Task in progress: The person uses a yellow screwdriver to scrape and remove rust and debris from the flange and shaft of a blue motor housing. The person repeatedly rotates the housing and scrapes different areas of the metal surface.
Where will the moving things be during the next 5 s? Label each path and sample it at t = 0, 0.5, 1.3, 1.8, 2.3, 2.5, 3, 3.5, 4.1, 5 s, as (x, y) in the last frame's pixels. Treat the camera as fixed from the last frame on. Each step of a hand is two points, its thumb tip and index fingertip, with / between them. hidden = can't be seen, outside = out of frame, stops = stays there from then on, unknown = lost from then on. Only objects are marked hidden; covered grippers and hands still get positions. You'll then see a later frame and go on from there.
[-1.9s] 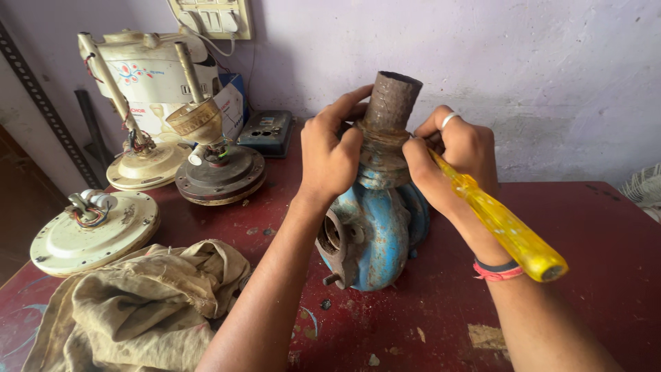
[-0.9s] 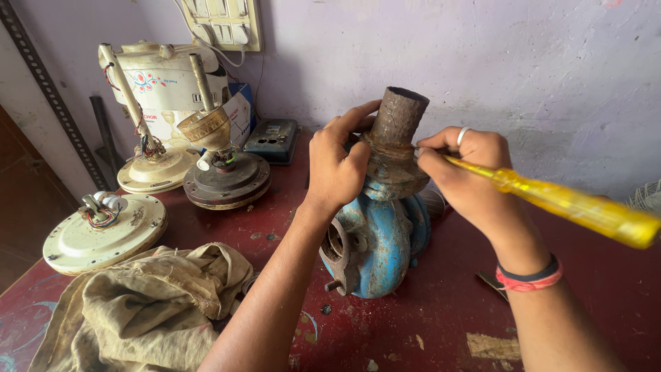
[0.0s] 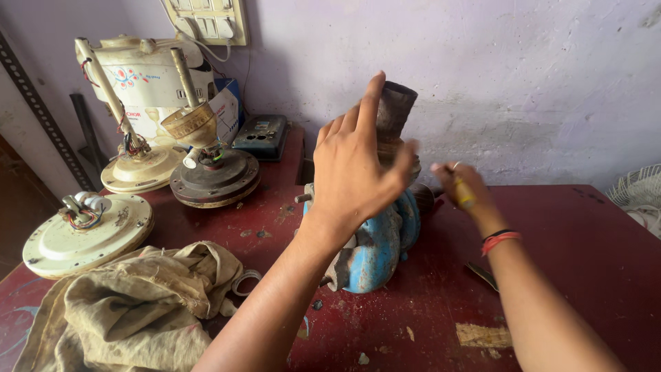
yellow screwdriver: (462, 193) (451, 200) (449, 198) (476, 235) (466, 308) (465, 349) outside (627, 212) (462, 136) (540, 129)
blue motor pump housing with rotor shaft: (374, 222) (367, 208) (365, 223) (364, 225) (363, 216) (362, 226) (348, 239) (345, 240) (351, 234) (349, 217)
left hand: (398, 148)/(367, 67) (377, 142)/(342, 64) (371, 147)/(364, 63) (359, 131)/(357, 85) (350, 115)/(348, 114) (353, 120)/(353, 119) (318, 138)/(318, 149) (322, 130)/(342, 132) (331, 130)/(339, 122) (319, 124)/(336, 106)
right hand: (433, 168)/(442, 179) (418, 178)/(433, 199) (440, 227)/(452, 240) (456, 249)/(481, 253) (451, 292)/(490, 296) (447, 326)/(503, 336) outside (500, 160)/(482, 183) (408, 112)/(372, 115) (480, 80)/(437, 84)

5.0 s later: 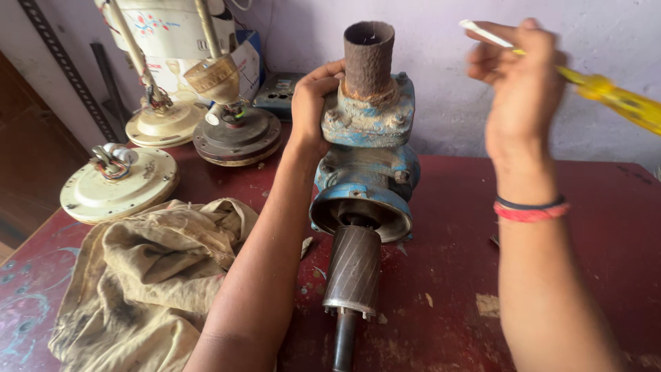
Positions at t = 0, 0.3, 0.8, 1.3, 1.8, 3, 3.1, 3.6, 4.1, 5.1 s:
yellow screwdriver: (589, 86) (573, 129) (493, 157) (510, 154) (503, 159) (511, 149) (507, 153) (496, 163) (481, 167) (485, 173)
left hand: (338, 81)/(357, 61) (335, 86)/(358, 61) (342, 85)/(364, 65) (355, 81)/(380, 63) (362, 73)/(383, 63) (362, 77)/(382, 66) (362, 77)/(382, 66) (367, 76)/(386, 64) stops
right hand: (524, 27)/(473, 33) (457, 82)/(458, 80) (400, 123)/(407, 115) (418, 113)/(420, 109) (416, 122)/(417, 114) (417, 118)/(418, 112) (417, 121)/(418, 113) (407, 128)/(407, 123) (404, 121)/(408, 112) (411, 123)/(412, 115)

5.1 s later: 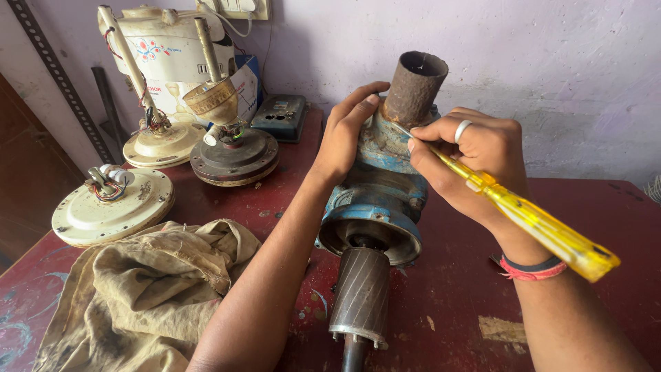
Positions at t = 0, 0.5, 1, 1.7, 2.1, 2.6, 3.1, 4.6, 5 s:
yellow screwdriver: (496, 193) (477, 186) (493, 196) (476, 190) (457, 190) (451, 188) (461, 192) (484, 187) (472, 192)
right hand: (418, 143)/(418, 135) (411, 133)/(411, 126) (412, 139)/(412, 131) (405, 132)/(409, 129) (398, 131)/(401, 128) (398, 125)/(400, 129) (402, 132)/(404, 134) (412, 130)/(412, 129) (401, 129)/(402, 126)

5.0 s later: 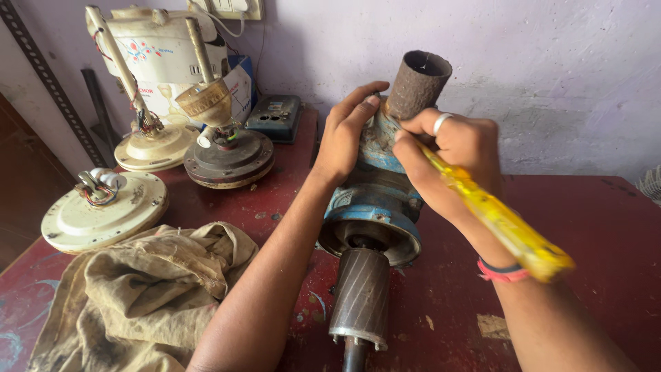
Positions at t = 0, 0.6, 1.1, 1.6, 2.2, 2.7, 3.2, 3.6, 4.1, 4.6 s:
yellow screwdriver: (472, 192) (474, 189) (497, 181) (500, 185) (466, 195) (502, 160) (507, 149) (492, 166) (460, 169) (460, 171)
left hand: (373, 100)/(389, 86) (374, 99)/(390, 85) (370, 97)/(388, 84) (370, 97)/(387, 83) (370, 99)/(386, 86) (364, 108)/(386, 79) (360, 105)/(376, 72) stops
right hand: (400, 129)/(400, 126) (406, 132)/(406, 132) (411, 129)/(412, 130) (408, 131)/(407, 125) (398, 132)/(399, 129) (414, 121)/(412, 129) (417, 115)/(422, 120) (409, 121)/(412, 124) (401, 110)/(405, 117) (399, 110)/(404, 122)

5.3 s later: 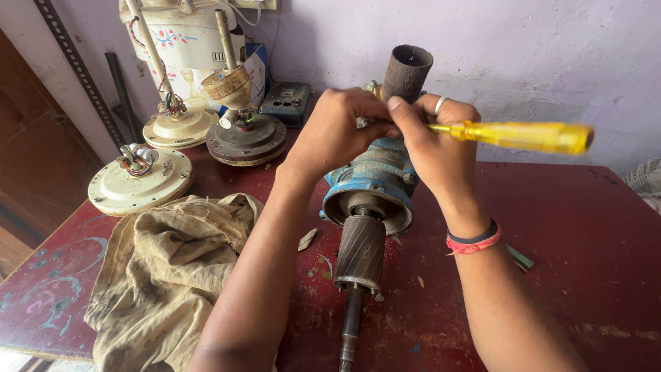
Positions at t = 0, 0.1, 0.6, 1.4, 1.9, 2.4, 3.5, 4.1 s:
yellow screwdriver: (480, 132) (470, 94) (285, 31) (289, 42) (307, 34) (306, 38) (328, 25) (310, 35)
left hand: (393, 127)/(397, 116) (377, 121)/(383, 114) (334, 76)/(337, 75) (347, 67)/(353, 76) (360, 70)/(363, 79) (365, 69)/(371, 78) (375, 72)/(378, 82) (367, 68)/(374, 78)
right hand: (399, 101)/(403, 124) (400, 98)/(405, 115) (427, 93)/(433, 87) (382, 130)/(409, 92) (391, 130)/(418, 95) stops

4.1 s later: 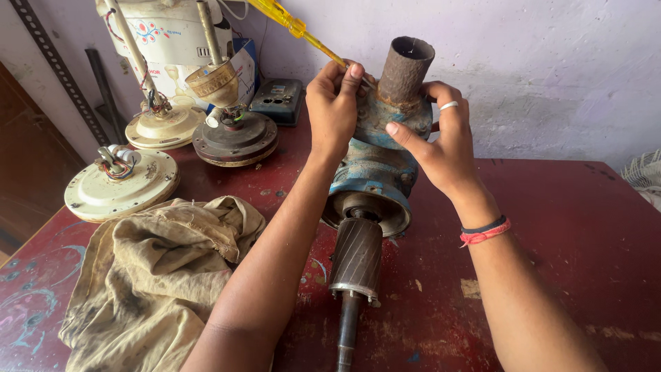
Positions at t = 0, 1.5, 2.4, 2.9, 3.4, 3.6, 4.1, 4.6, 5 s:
yellow screwdriver: (295, 27) (293, 37) (302, 29) (299, 31) (307, 24) (294, 33) (308, 25) stops
left hand: (358, 64)/(365, 75) (360, 67)/(365, 76) (363, 70)/(366, 79) (363, 68)/(368, 79) (366, 72)/(367, 80) (360, 68)/(365, 76) (368, 73)/(370, 81) stops

